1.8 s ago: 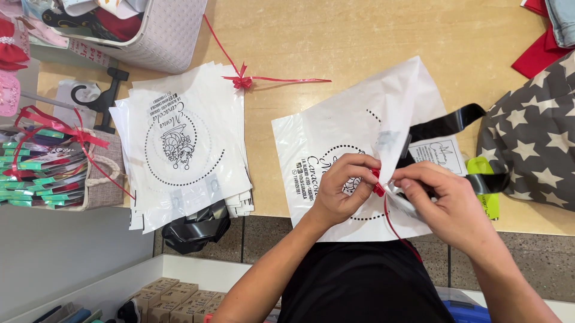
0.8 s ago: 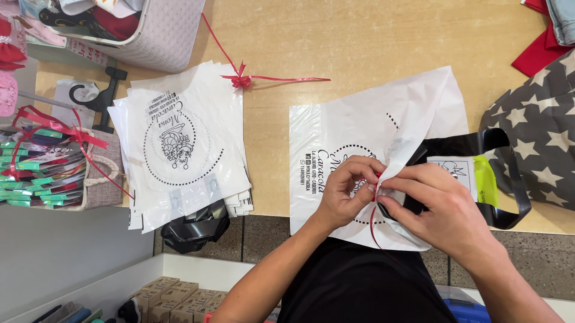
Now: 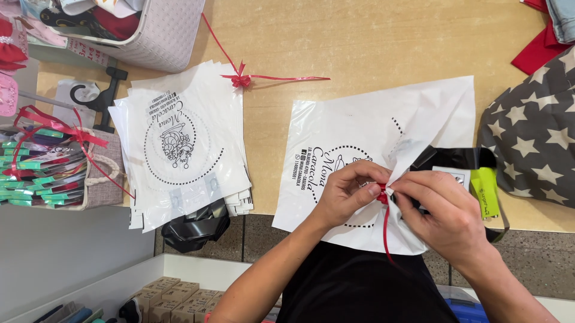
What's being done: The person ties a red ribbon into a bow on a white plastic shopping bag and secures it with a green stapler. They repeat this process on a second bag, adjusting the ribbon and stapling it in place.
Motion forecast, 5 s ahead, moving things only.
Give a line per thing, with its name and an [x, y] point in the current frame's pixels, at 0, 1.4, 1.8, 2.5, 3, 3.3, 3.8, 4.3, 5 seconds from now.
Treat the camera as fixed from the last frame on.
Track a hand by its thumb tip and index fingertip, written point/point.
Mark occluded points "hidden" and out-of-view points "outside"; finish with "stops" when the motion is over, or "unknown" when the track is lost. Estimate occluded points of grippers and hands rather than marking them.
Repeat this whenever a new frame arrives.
white plastic shopping bag with black handles: [377, 160] [320, 157] [345, 167] [390, 146] [384, 154] [380, 154] [377, 156] [374, 156] [376, 151]
red ribbon bow: [382, 193] hidden [387, 189] [389, 186] [389, 184] [388, 185] [386, 181] [380, 180] [383, 175]
left hand: [378, 188]/[383, 181] [375, 175]/[382, 169] [384, 180]/[390, 173] [386, 190]/[389, 185] [385, 188]/[385, 184] [380, 188]/[384, 186] [386, 186]/[391, 178] [384, 180]/[383, 179] [383, 180]/[386, 177]

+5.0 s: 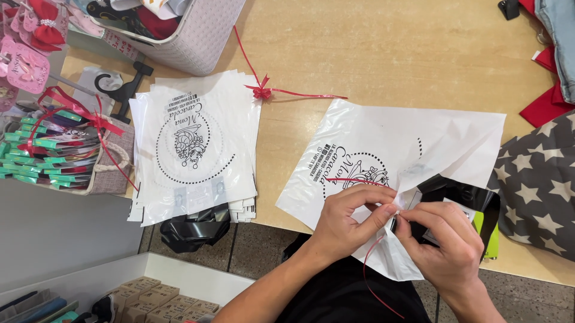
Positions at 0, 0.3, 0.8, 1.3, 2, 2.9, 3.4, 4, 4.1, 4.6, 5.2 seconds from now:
white plastic shopping bag with black handles: [388, 179] [391, 171] [379, 165] [374, 169] [377, 187] [378, 194] [375, 204] [367, 214] [367, 214] [371, 201] [376, 199]
red ribbon bow: [393, 205] [393, 198] [388, 194] [384, 193] [390, 209] [387, 210] [382, 223] [375, 229] [375, 228] [384, 214] [389, 225]
left hand: [393, 209]/[396, 207] [391, 208]/[392, 205] [388, 208]/[390, 203] [386, 205]/[388, 200] [384, 208]/[394, 197] [385, 211]/[394, 203] [380, 211]/[390, 212] [380, 214]/[388, 219] [381, 213]/[388, 220] [392, 220]/[394, 211] [392, 215]/[394, 219]
right hand: [400, 211]/[405, 217] [400, 211]/[402, 217] [397, 208]/[397, 212] [395, 209]/[395, 207] [405, 217]/[405, 216] [399, 217]/[405, 198] [410, 218]/[402, 212] [408, 221]/[399, 219] [408, 221]/[400, 218] [405, 218]/[406, 207] [410, 219]/[411, 212]

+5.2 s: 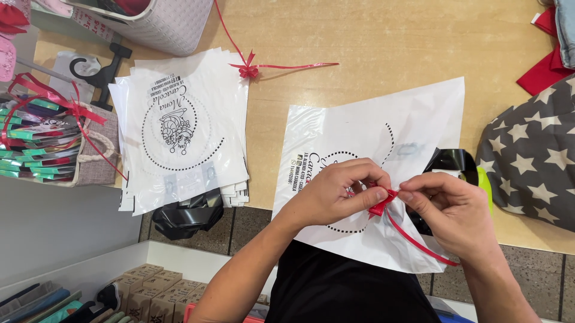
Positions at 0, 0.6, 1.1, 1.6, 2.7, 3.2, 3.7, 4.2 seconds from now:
white plastic shopping bag with black handles: [368, 175] [367, 178] [367, 168] [372, 170] [373, 203] [373, 180] [343, 147] [343, 147]
red ribbon bow: [382, 201] [376, 199] [380, 192] [380, 188] [395, 196] [375, 181] [369, 174] [377, 179]
left hand: [384, 191]/[387, 195] [380, 192]/[386, 194] [381, 180]/[387, 184] [382, 182]/[387, 188] [389, 200]/[394, 202] [368, 174]/[370, 171] [362, 165]/[364, 161] [372, 176]/[377, 173]
right hand: [403, 195]/[405, 187] [397, 195]/[396, 187] [401, 188]/[409, 180] [398, 200]/[398, 195] [406, 199]/[404, 208] [411, 193]/[408, 193] [390, 178]/[386, 170] [379, 186]/[384, 176]

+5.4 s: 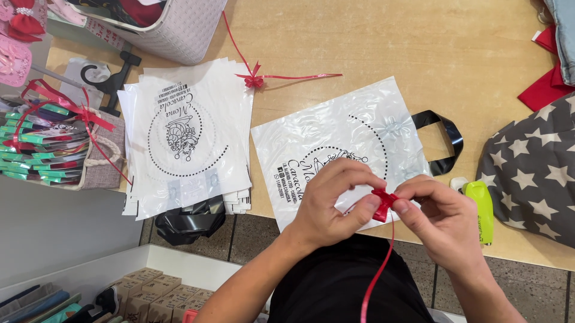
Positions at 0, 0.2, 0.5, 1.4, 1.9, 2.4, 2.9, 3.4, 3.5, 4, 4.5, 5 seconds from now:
red ribbon bow: [383, 202] [388, 203] [386, 202] [390, 178] [384, 180] [390, 180] [392, 179] [390, 181] [392, 182] [395, 184] [401, 187] [407, 193]
left hand: [374, 194]/[381, 184] [371, 198]/[383, 172] [370, 183]/[378, 173] [372, 169]/[367, 152] [378, 177]/[379, 166] [390, 190]/[387, 176] [383, 188]/[376, 187] [384, 190]/[381, 194] [384, 190]/[380, 194] [387, 192]/[382, 196] [392, 194]/[394, 195] [396, 199]/[396, 201]
right hand: [397, 202]/[397, 200] [405, 192]/[399, 190] [401, 187]/[394, 190] [402, 184]/[394, 179] [395, 193]/[390, 185] [393, 193]/[394, 186] [390, 195]/[393, 188] [391, 195]/[391, 192] [393, 196]/[391, 194] [395, 199]/[398, 201] [394, 202]/[398, 208] [405, 215]/[408, 214]

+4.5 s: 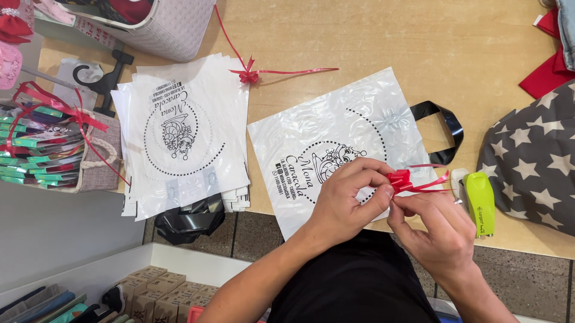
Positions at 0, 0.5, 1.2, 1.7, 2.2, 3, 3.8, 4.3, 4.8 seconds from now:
red ribbon bow: [400, 181] [406, 187] [408, 188] [402, 184] [406, 186] [405, 193] [394, 179] [383, 182] [372, 175]
left hand: [390, 189]/[392, 190] [394, 193]/[395, 195] [400, 201]/[400, 199] [388, 192]/[391, 193] [396, 198]/[394, 196] [396, 204]/[390, 203] [381, 183]/[378, 171] [373, 169]/[376, 171] [365, 164]/[352, 160]
right hand: [393, 197]/[397, 203] [404, 209]/[407, 208] [415, 207]/[411, 205] [420, 209]/[419, 207] [415, 208]/[428, 205] [411, 213]/[412, 205] [398, 191]/[407, 177] [388, 197]/[394, 186] [384, 187]/[379, 182]

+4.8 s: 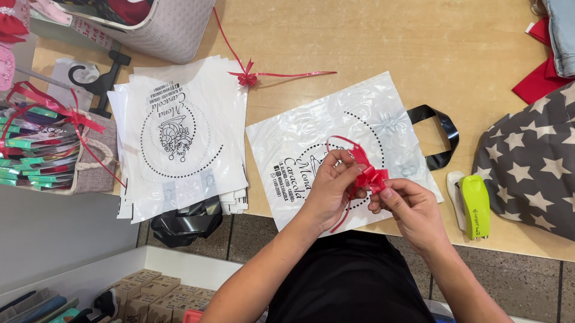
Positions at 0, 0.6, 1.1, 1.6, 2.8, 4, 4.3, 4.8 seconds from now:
red ribbon bow: [370, 178] [372, 178] [375, 175] [385, 184] [373, 186] [391, 157] [409, 154] [394, 156]
left hand: [363, 167]/[351, 162] [361, 167]/[351, 163] [377, 185]/[357, 163] [373, 187]/[369, 159] [365, 184]/[364, 169] [393, 139]/[391, 127] [392, 154]/[392, 144] [403, 165]/[404, 141]
right hand: [383, 189]/[377, 185] [385, 189]/[382, 189] [391, 185]/[387, 186] [399, 179]/[391, 184] [372, 192]/[374, 183] [398, 172]/[393, 175] [403, 172]/[401, 172] [403, 174]/[405, 172]

